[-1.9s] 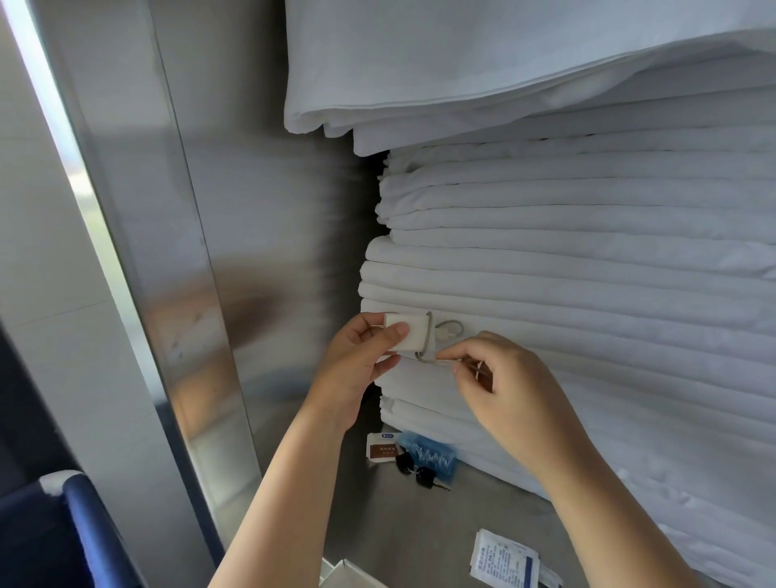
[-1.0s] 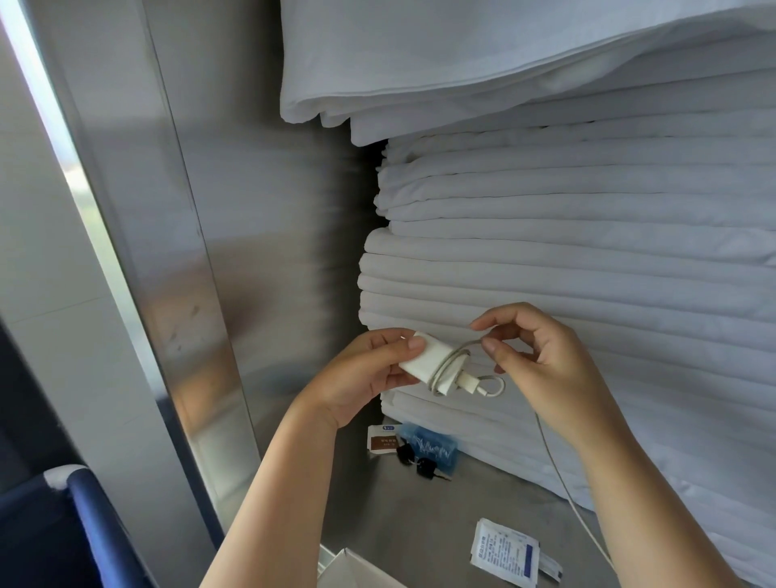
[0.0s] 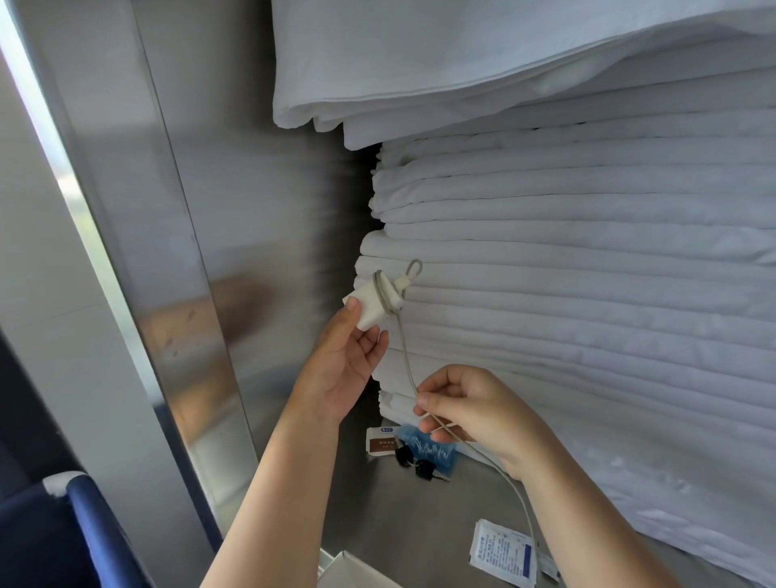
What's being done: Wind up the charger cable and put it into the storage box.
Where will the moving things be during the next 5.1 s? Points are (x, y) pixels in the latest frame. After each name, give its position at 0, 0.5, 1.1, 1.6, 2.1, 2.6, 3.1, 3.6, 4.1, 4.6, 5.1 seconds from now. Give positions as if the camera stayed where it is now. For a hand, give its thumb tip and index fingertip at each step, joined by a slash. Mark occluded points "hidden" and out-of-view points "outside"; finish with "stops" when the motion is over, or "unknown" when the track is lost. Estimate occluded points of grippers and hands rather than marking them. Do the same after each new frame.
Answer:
white charger with cable: (377, 298) (381, 312) (434, 356) (433, 363) (420, 340) (381, 302) (385, 311) (427, 353) (428, 365) (414, 345) (395, 310)
left hand: (357, 301)/(370, 299) (369, 308)/(366, 304) (429, 350)/(425, 340) (419, 335)/(439, 340) (405, 335)/(426, 333) (365, 313)/(374, 314) (373, 313)/(371, 309) (416, 343)/(419, 324) (413, 340)/(434, 332) (397, 335)/(416, 322) (378, 314)/(385, 305)
right hand: (419, 398)/(417, 397) (431, 368)/(417, 365) (469, 327)/(454, 328) (473, 331)/(466, 327) (444, 361)/(443, 360) (417, 385)/(407, 392) (411, 380)/(407, 383) (459, 334)/(466, 331) (479, 332)/(475, 326) (464, 346)/(460, 348) (422, 377)/(415, 351)

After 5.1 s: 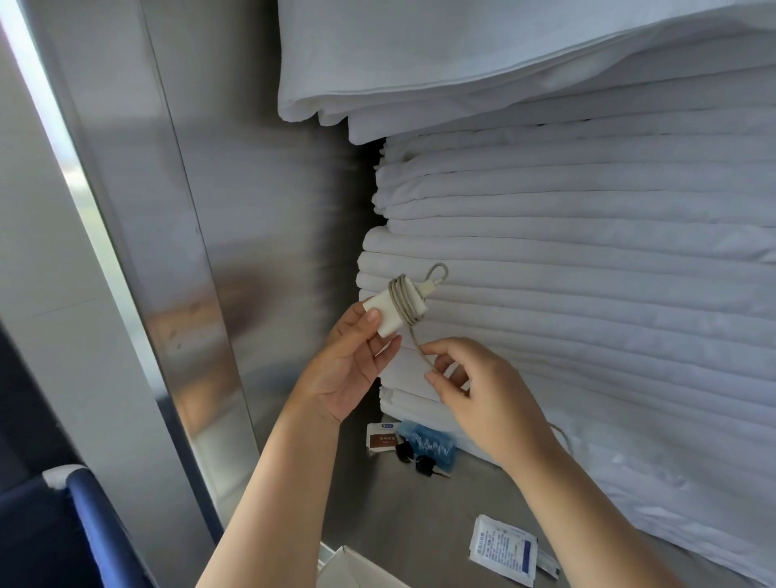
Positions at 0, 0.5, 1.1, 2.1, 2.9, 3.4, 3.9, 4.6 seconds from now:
white charger with cable: (398, 306) (414, 319) (425, 369) (417, 343) (389, 317) (413, 338) (414, 348) (438, 379)
left hand: (381, 310)/(388, 300) (402, 321)/(398, 302) (414, 358)/(425, 338) (401, 327)/(424, 326) (375, 314)/(375, 301) (402, 329)/(401, 315) (409, 336)/(407, 321) (423, 358)/(440, 344)
right hand: (424, 372)/(417, 347) (435, 362)/(427, 352) (447, 355)/(444, 349) (431, 373)/(424, 379) (409, 380)/(411, 394) (456, 347)/(452, 350) (450, 350)/(464, 352) (475, 342)/(479, 341)

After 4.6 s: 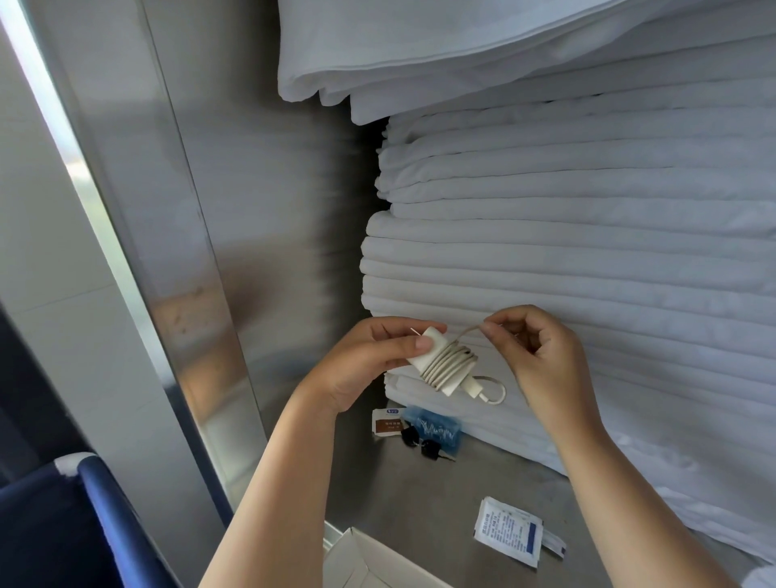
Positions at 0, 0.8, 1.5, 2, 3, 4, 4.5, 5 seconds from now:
white charger with cable: (444, 363) (429, 304) (428, 310) (442, 333) (453, 351) (494, 388) (523, 578) outside
left hand: (429, 341)/(446, 328) (407, 306)/(420, 300) (417, 311)/(407, 295) (437, 336)/(436, 309) (448, 356)/(445, 330) (493, 390)/(490, 360) outside/(463, 484) outside/(457, 533)
right hand: (481, 325)/(486, 325) (463, 347)/(460, 340) (435, 356)/(430, 349) (449, 341)/(462, 319) (450, 351)/(456, 316) (491, 386)/(485, 361) outside/(504, 525) outside

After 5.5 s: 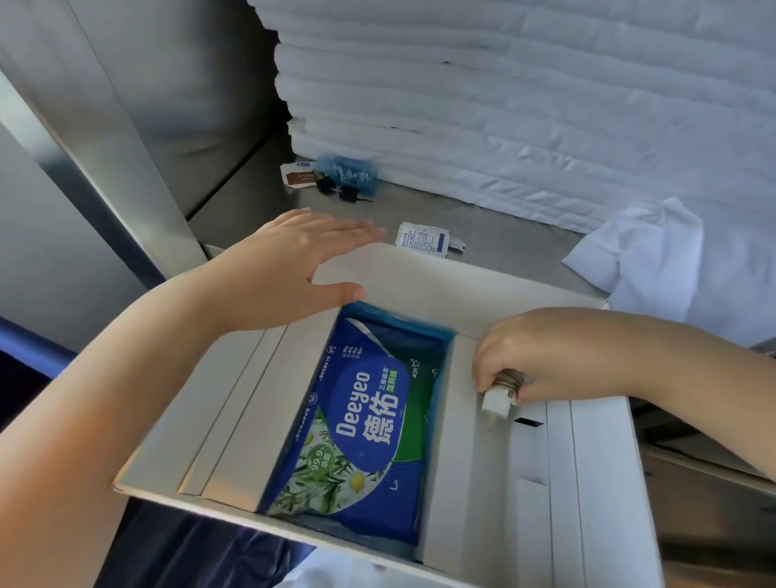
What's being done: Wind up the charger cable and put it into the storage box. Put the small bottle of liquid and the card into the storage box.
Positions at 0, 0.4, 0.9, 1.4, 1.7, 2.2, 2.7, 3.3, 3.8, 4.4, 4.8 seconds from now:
white card-like packet with blue print: (422, 240) (422, 240) (422, 240) (422, 240) (422, 240) (422, 240) (422, 240) (422, 240) (419, 240) (422, 230) (409, 226)
right hand: (508, 391)/(470, 389) (510, 396)/(481, 395) (497, 411)/(470, 395) (504, 389)/(472, 378) (513, 378)/(479, 381) (489, 379)/(473, 374) (506, 380)/(471, 370) (434, 215)/(418, 206) (413, 250)/(404, 221) (426, 231)/(406, 215) (409, 226)/(392, 216)

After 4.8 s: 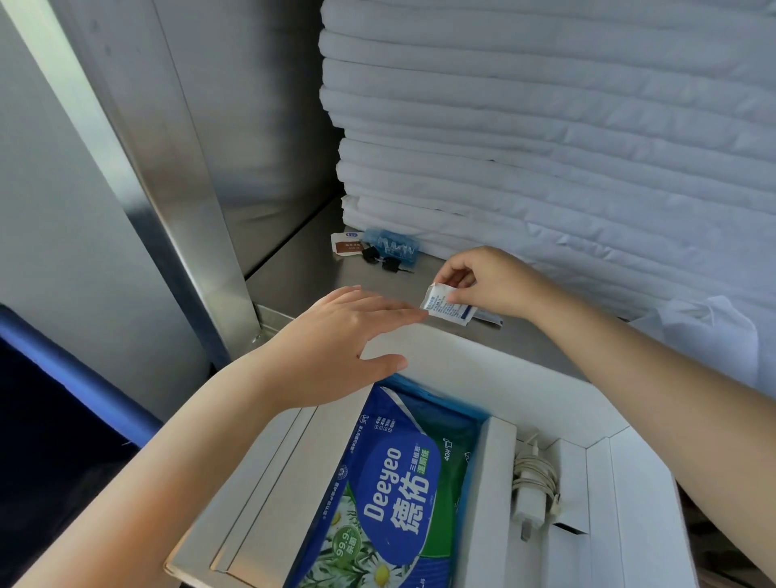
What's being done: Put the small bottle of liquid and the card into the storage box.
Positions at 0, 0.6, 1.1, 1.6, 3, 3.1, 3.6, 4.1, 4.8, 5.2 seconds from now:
small blue bottle: (390, 246) (390, 246) (382, 244) (387, 247) (488, 265) (502, 305) (517, 510) (528, 560) outside outside
white card-like packet with blue print: (450, 304) (384, 280) (372, 289) stops
right hand: (447, 300)/(432, 290) (383, 271)/(371, 262) (383, 259)/(375, 245) (408, 259)/(399, 241) (480, 286)/(483, 215) (491, 326)/(490, 241) (507, 540)/(478, 460) (512, 561)/(507, 498) (540, 578)/(494, 553) outside/(515, 576)

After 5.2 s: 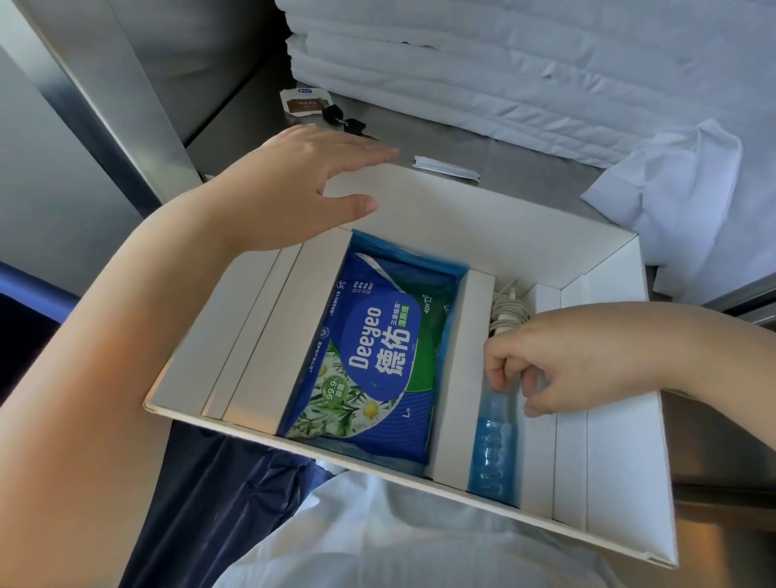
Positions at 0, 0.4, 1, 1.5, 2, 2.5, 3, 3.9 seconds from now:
small blue bottle: (495, 444) (494, 448) (499, 407) stops
white card-like packet with blue print: (335, 139) (335, 139) (335, 139) (335, 139) (354, 141) (366, 149) (372, 149) (449, 48)
right hand: (514, 415)/(492, 393) (515, 421)/(483, 397) (463, 163)/(443, 145) (363, 149)/(334, 125) (359, 163)/(356, 150) (372, 172)/(351, 128) (381, 169)/(370, 139) (450, 76)/(449, 39)

